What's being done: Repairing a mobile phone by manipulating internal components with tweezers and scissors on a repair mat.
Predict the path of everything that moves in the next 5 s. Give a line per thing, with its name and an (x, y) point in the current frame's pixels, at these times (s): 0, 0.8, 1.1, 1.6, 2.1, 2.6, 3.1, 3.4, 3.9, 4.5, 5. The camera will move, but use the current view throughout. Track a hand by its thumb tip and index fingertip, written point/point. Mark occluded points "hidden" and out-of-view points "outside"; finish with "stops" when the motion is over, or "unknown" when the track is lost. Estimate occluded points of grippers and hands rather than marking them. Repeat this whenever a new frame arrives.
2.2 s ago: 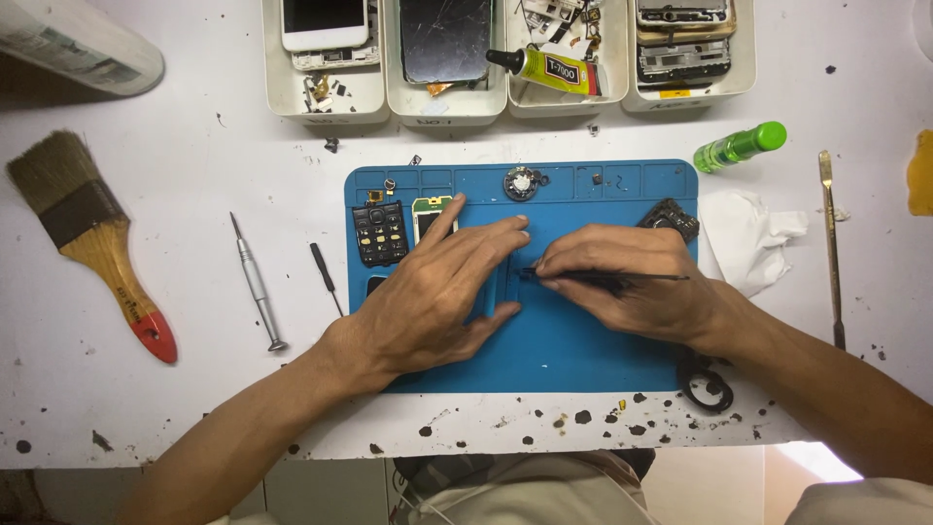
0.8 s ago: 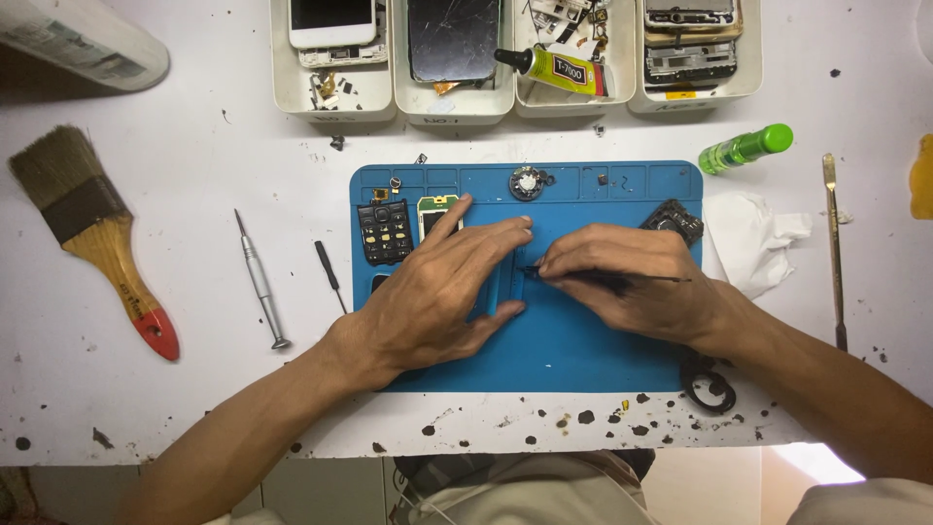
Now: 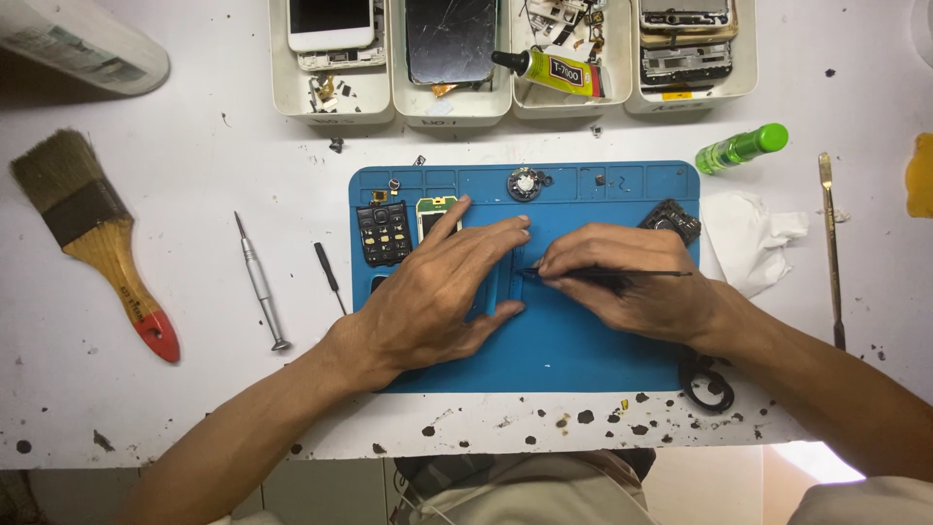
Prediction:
black tweezers: (604, 273) (599, 275) (599, 277) (599, 278) (599, 275) (601, 273) (602, 268) (618, 246) (655, 196) (668, 196) (666, 220)
left hand: (522, 304)/(525, 240) (522, 304)/(525, 240) (521, 304)/(525, 242) (521, 304)/(525, 242) (520, 303)/(526, 240) (521, 304)/(525, 242) (523, 305)/(526, 242) (522, 305)/(526, 240) (522, 309)/(514, 247) (523, 321)/(521, 252) (512, 322)/(524, 255)
right hand: (545, 286)/(542, 273) (542, 287)/(540, 274) (543, 289)/(541, 276) (544, 292)/(541, 279) (544, 292)/(542, 279) (545, 287)/(540, 271) (546, 283)/(542, 267) (564, 256)/(553, 239) (609, 214)/(616, 193) (638, 206)/(643, 189) (615, 239)/(627, 220)

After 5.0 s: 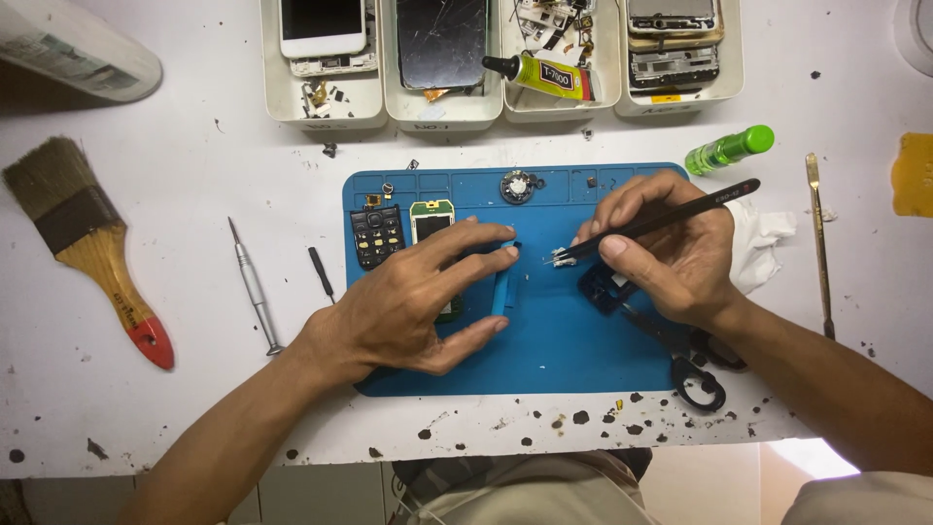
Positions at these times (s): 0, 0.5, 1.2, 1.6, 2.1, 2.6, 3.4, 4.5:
black tweezers: (655, 222) (640, 256) (606, 258) stops
right hand: (606, 241)/(617, 222) (581, 275)/(579, 259) (558, 270)/(558, 257) stops

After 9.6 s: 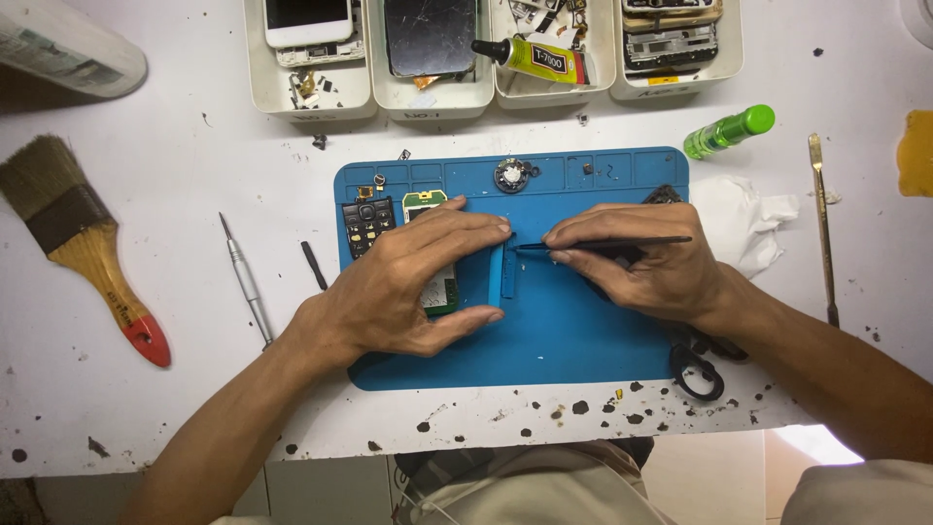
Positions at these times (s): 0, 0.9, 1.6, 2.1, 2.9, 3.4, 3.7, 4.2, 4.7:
right hand: (553, 260)/(550, 244) (551, 272)/(547, 254) (549, 279)/(547, 261) (551, 279)/(547, 261) (549, 281)/(545, 261) (550, 274)/(546, 255) (551, 272)/(547, 254) (551, 274)/(548, 253) (551, 266)/(547, 250)

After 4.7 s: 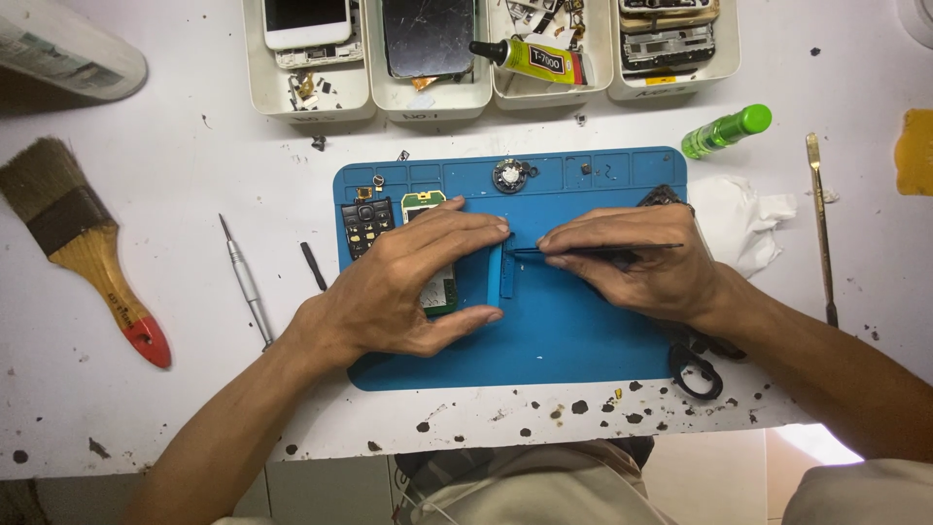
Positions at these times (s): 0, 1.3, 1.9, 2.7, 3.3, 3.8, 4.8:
black tweezers: (596, 248) (595, 253) (595, 257) (595, 255) (595, 253) (596, 250) (657, 166)
right hand: (550, 265)/(545, 249) (550, 274)/(546, 256) (548, 280)/(544, 260) (549, 277)/(544, 259) (549, 278)/(545, 257) (549, 271)/(545, 251) (614, 218)/(593, 195)

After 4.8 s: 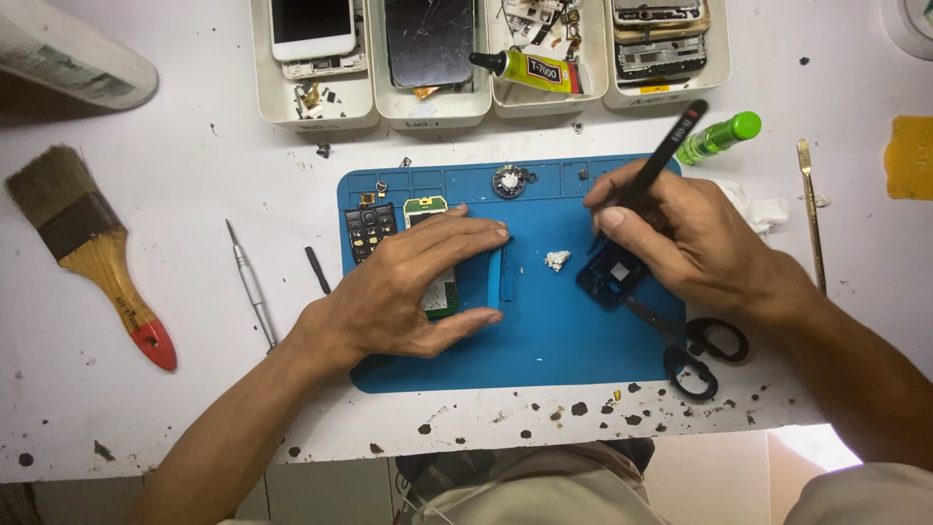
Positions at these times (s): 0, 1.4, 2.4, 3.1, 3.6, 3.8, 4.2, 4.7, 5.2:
black tweezers: (650, 172) (596, 233) stops
right hand: (610, 222)/(590, 200) (562, 255)/(567, 258) (510, 265)/(501, 255) (521, 248)/(510, 252) (518, 259)/(516, 251) (517, 272)/(511, 260) (517, 271)/(513, 268) (525, 261)/(515, 267) (511, 273)/(505, 263)

